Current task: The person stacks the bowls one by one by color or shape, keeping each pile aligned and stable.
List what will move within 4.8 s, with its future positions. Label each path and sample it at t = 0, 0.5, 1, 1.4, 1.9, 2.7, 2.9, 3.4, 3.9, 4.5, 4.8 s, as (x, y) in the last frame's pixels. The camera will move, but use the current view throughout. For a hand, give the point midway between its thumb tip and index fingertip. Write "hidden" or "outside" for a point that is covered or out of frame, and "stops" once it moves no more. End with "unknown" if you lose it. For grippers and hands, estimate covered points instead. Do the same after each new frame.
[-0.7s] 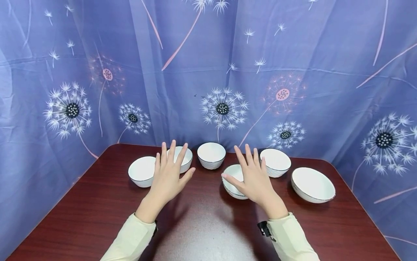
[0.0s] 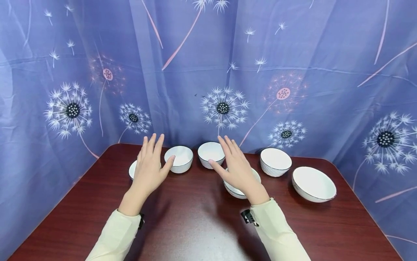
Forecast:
small white bowl with dark rim: (134, 171) (134, 171) (134, 171) (134, 171) (134, 171) (153, 168) stops
left hand: (171, 146) (155, 145) (140, 150) (134, 155) (134, 163) (134, 169) stops
right hand: (216, 149) (201, 144) (190, 145) (191, 149) (191, 153) (191, 157) stops

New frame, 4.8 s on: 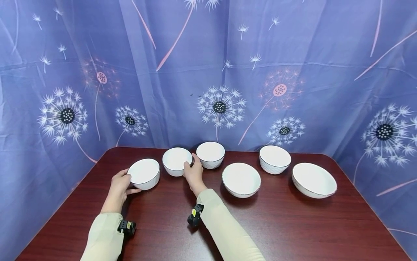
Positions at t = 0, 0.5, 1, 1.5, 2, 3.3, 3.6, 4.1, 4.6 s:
small white bowl with dark rim: (177, 162) (177, 163) (179, 167) (180, 169) (183, 173) (191, 187) stops
right hand: (192, 158) (192, 159) (194, 161) (195, 162) (199, 166) (207, 178) (207, 179) (204, 180) (200, 181)

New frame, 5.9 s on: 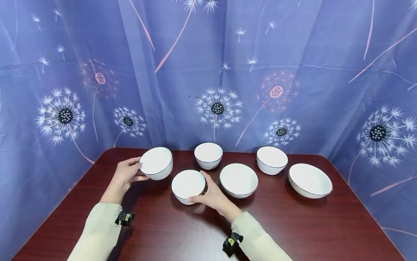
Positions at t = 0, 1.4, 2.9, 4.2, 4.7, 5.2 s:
small white bowl with dark rim: (156, 163) (183, 170) (188, 181) stops
small white bowl with dark rim: (188, 187) (188, 192) (188, 199) stops
left hand: (144, 161) (172, 164) (178, 173) (175, 167) (177, 159) (183, 150)

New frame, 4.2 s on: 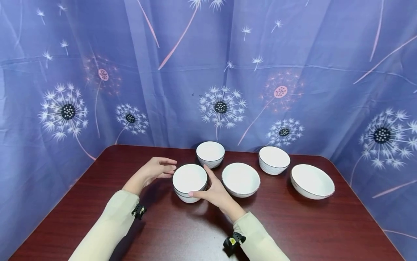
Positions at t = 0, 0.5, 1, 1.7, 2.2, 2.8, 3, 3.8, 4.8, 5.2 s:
small white bowl with dark rim: (210, 154) (210, 154) (210, 154) (210, 154) (211, 154) (210, 155) (209, 155) (202, 149) (196, 145) (194, 145)
left hand: (178, 165) (180, 157) (185, 149) (196, 149) (200, 152) (200, 152) (199, 152) (192, 147) (185, 143) (182, 143)

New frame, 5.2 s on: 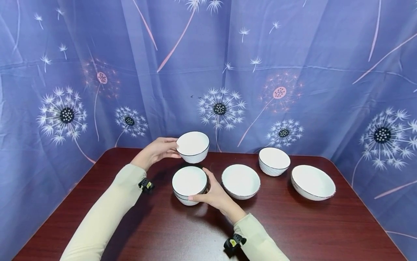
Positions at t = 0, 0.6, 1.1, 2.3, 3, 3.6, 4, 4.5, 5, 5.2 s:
small white bowl with dark rim: (193, 147) (192, 152) (190, 158) (190, 172) (191, 175) stops
left hand: (181, 145) (180, 148) (178, 153) (176, 165) (178, 168) (177, 169) (176, 170) (176, 170) (179, 169) (181, 171)

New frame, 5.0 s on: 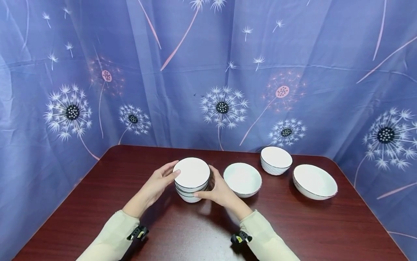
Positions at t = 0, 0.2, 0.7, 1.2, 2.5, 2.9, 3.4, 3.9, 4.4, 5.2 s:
small white bowl with dark rim: (276, 160) (276, 160) (276, 160) (276, 160) (276, 160) (276, 160) (275, 159) (274, 159) (271, 159) (268, 156)
right hand: (205, 178) (207, 178) (218, 169) (250, 155) (287, 166) (285, 164) (288, 164) (288, 165) (287, 163) (286, 160)

